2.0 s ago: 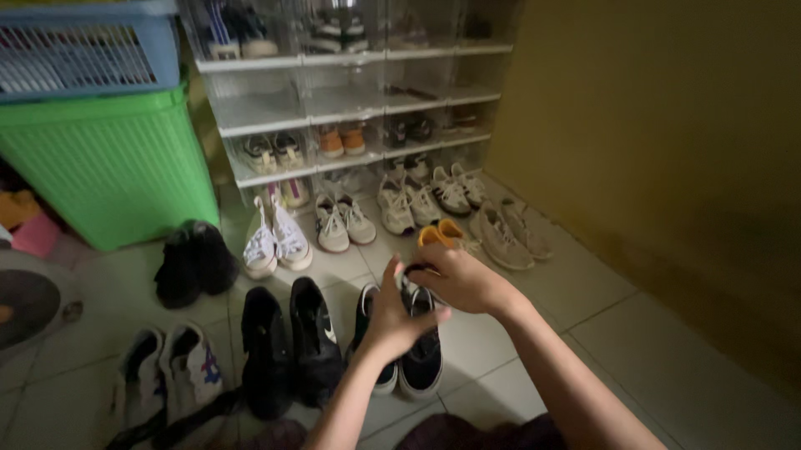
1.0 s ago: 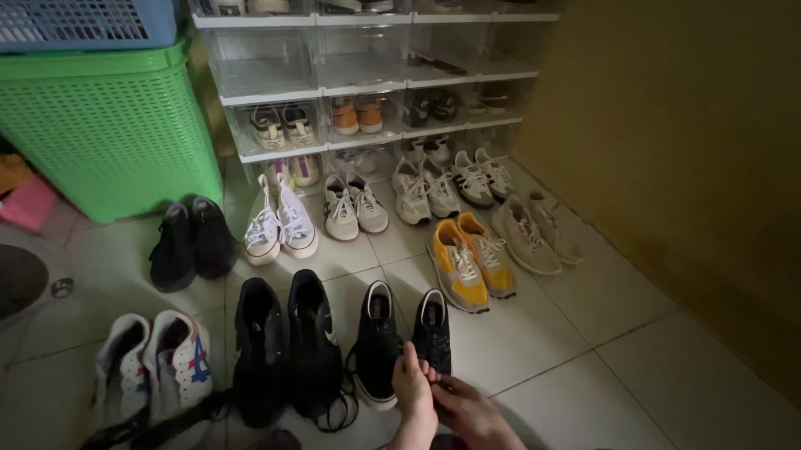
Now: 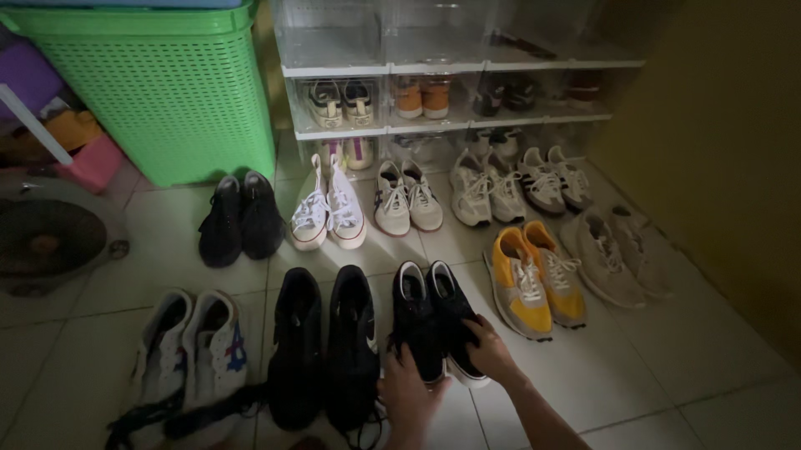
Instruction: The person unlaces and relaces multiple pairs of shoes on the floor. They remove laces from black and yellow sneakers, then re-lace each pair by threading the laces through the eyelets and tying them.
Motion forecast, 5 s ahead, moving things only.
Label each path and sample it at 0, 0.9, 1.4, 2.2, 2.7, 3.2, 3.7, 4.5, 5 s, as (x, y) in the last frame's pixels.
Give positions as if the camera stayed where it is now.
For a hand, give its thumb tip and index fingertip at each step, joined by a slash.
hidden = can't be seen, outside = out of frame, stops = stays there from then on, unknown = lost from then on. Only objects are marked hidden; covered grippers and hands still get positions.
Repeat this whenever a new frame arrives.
yellow and grey sneaker: (519, 284) (519, 284) (519, 284) (516, 306) (503, 311) (528, 317) stops
yellow and grey sneaker: (556, 275) (556, 275) (569, 262) (601, 277) (609, 339) (609, 339) (609, 339) (611, 310) (576, 321)
white shoelace: (558, 269) (558, 269) (558, 269) (587, 287) (613, 334) (613, 334) (613, 334) (627, 309) (609, 304)
left hand: (451, 382)/(401, 345) (484, 416)/(480, 399) (529, 346)/(506, 344) (510, 350)/(497, 344) (507, 339)/(491, 323) (506, 308)/(477, 279) (529, 300)/(519, 289) (598, 377)/(584, 334) (572, 361)/(571, 339)
right hand: (471, 342)/(466, 319) (533, 348)/(540, 299) (548, 338)/(532, 315) (570, 355)/(565, 345) (579, 381)/(569, 351) (573, 234)/(563, 226) (653, 336)/(646, 323) (582, 308)/(585, 302) (605, 281)/(607, 282)

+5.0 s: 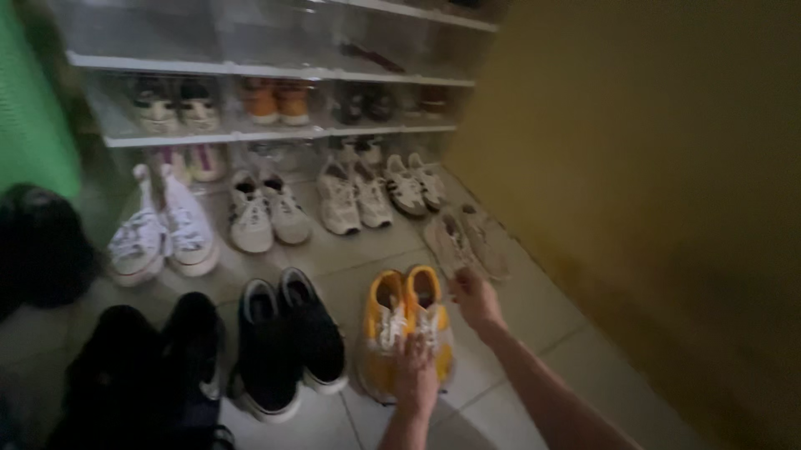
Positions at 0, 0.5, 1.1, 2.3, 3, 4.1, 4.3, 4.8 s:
white shoelace: (432, 315) (434, 304) (457, 303) (430, 300) (435, 303) (447, 312) (446, 311) (457, 304)
left hand: (433, 361)/(431, 340) (427, 340)/(417, 327) (433, 298)/(430, 293) (414, 312)/(416, 312) (408, 313)/(408, 305) (407, 314)/(409, 312) (417, 320)/(415, 312) (424, 316)/(420, 315)
right hand: (452, 282)/(454, 282) (449, 276)/(450, 275) (444, 281)/(444, 279) (424, 319)/(427, 318) (435, 314)/(438, 321) (450, 321)/(449, 326) (430, 310)/(442, 302) (464, 332)/(464, 332)

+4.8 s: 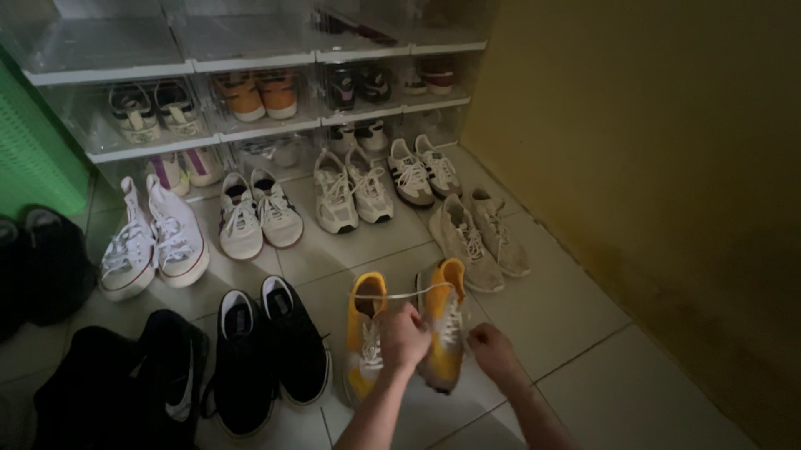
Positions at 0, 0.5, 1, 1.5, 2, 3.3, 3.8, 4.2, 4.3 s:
yellow and grey sneaker: (442, 325) (431, 324) (425, 319) (419, 330) (415, 344) stops
white shoelace: (444, 318) (432, 318) (415, 300) (413, 327) (412, 335) (419, 336) (420, 330) stops
left hand: (424, 319)/(420, 319) (425, 303)/(420, 303) (425, 307)/(419, 309) (410, 307)/(394, 282) (409, 328)/(408, 331) (406, 331)/(415, 324) (409, 335)/(407, 326) stops
right hand: (473, 334)/(475, 332) (477, 372)/(481, 369) (410, 358)/(417, 323) (414, 370)/(426, 325) (404, 378)/(421, 333) (437, 332)/(430, 319) (425, 343)/(425, 336) (434, 349)/(421, 334) (433, 349)/(420, 334)

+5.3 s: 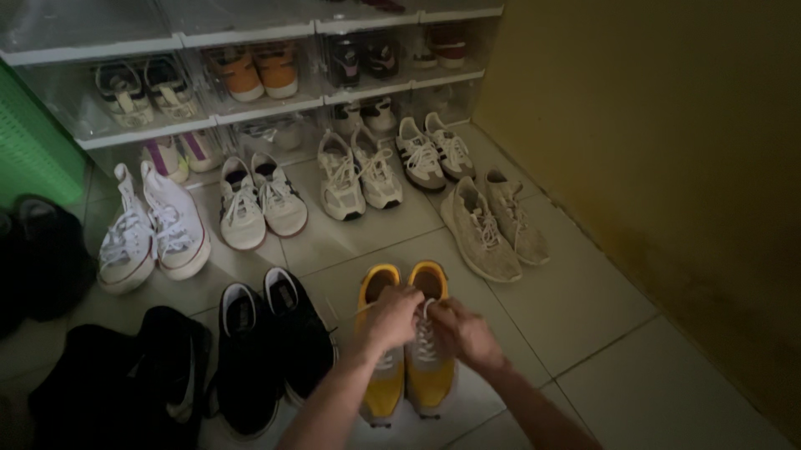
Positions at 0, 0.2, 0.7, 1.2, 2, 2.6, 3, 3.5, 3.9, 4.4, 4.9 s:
yellow and grey sneaker: (429, 340) (427, 340) (429, 342) (430, 341) (427, 342) (426, 346) (431, 347) (428, 349) (438, 358) (431, 356) (426, 355)
white shoelace: (425, 325) (424, 326) (426, 328) (426, 329) (441, 333) (433, 336) (431, 343) (430, 340) (437, 354) (433, 355) (429, 357)
left hand: (413, 317)/(419, 307) (412, 315)/(416, 309) (408, 315)/(413, 310) (409, 312)/(416, 306) (403, 319)/(415, 310) (400, 324)/(406, 318) (406, 328)/(415, 313) (406, 325)/(412, 314) (428, 315)/(434, 308) (423, 314)/(423, 314) (409, 312)/(409, 321)
right hand: (436, 325)/(429, 307) (435, 322)/(430, 306) (434, 334)/(432, 322) (434, 334)/(429, 323) (471, 372)/(473, 367) (576, 350)/(574, 351) (431, 338)/(429, 330) (428, 335)/(428, 324) (437, 335)/(438, 327) (431, 348)/(431, 337) (444, 392)/(431, 395)

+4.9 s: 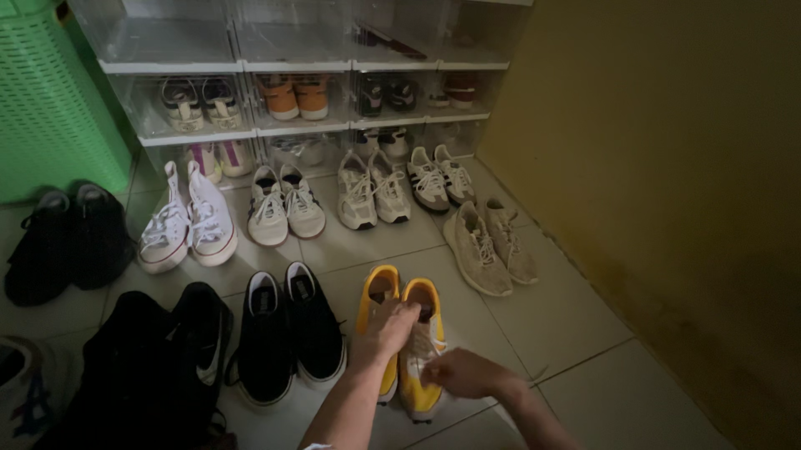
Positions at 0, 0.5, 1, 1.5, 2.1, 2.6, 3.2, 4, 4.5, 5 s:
yellow and grey sneaker: (422, 349) (418, 348) (419, 343) (421, 349) (417, 349) (425, 363) (417, 369) stops
white shoelace: (424, 350) (421, 351) (421, 336) (422, 342) (420, 328) (426, 339) (420, 352) (417, 366) (413, 367) (397, 360)
left hand: (410, 309)/(408, 318) (409, 313)/(409, 316) (403, 337)/(410, 330) (406, 344)/(417, 338) (414, 348)/(422, 329) (422, 349)/(422, 322) (413, 355)/(414, 350) (399, 353)/(403, 351) (388, 358)/(395, 343) (368, 347)/(362, 339)
right hand: (437, 381)/(425, 385) (448, 432)/(444, 440) (465, 298)/(463, 283) (439, 318)/(439, 311) (427, 354)/(425, 340) (434, 345)/(432, 341) (430, 371)/(429, 355) (433, 368)/(436, 366) stops

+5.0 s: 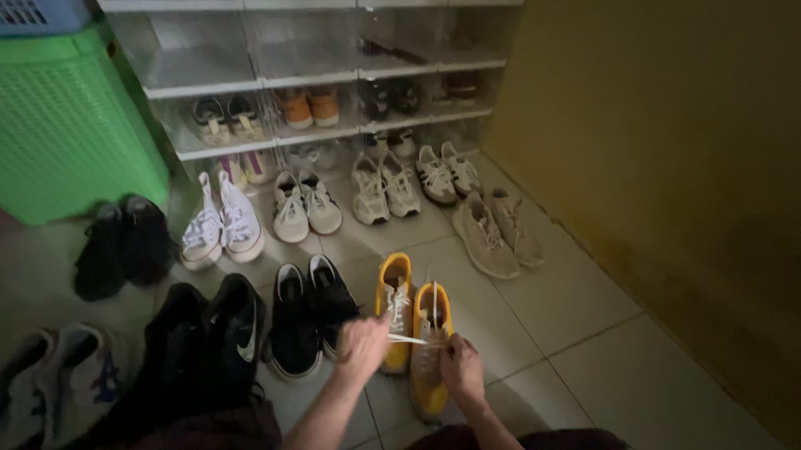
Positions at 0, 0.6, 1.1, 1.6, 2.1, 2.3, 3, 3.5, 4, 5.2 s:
white shoelace: (413, 341) (398, 335) (427, 341) (441, 350) (450, 351) (438, 346) (435, 352) (436, 353) stops
left hand: (385, 329)/(380, 323) (376, 303)/(354, 306) (440, 384)/(416, 343) (444, 381)/(419, 345) (449, 384)/(419, 336) (446, 383)/(418, 344) (422, 352)/(426, 350) (417, 348)/(430, 342) (427, 352)/(433, 338) (431, 359)/(436, 349)
right hand: (446, 349)/(450, 348) (446, 345)/(451, 346) (445, 354)/(442, 340) (464, 375)/(453, 353) (494, 356)/(475, 323) (522, 308)/(493, 288) (448, 353)/(447, 348) (449, 354)/(445, 331) (459, 362)/(455, 344) (448, 363)/(446, 340)

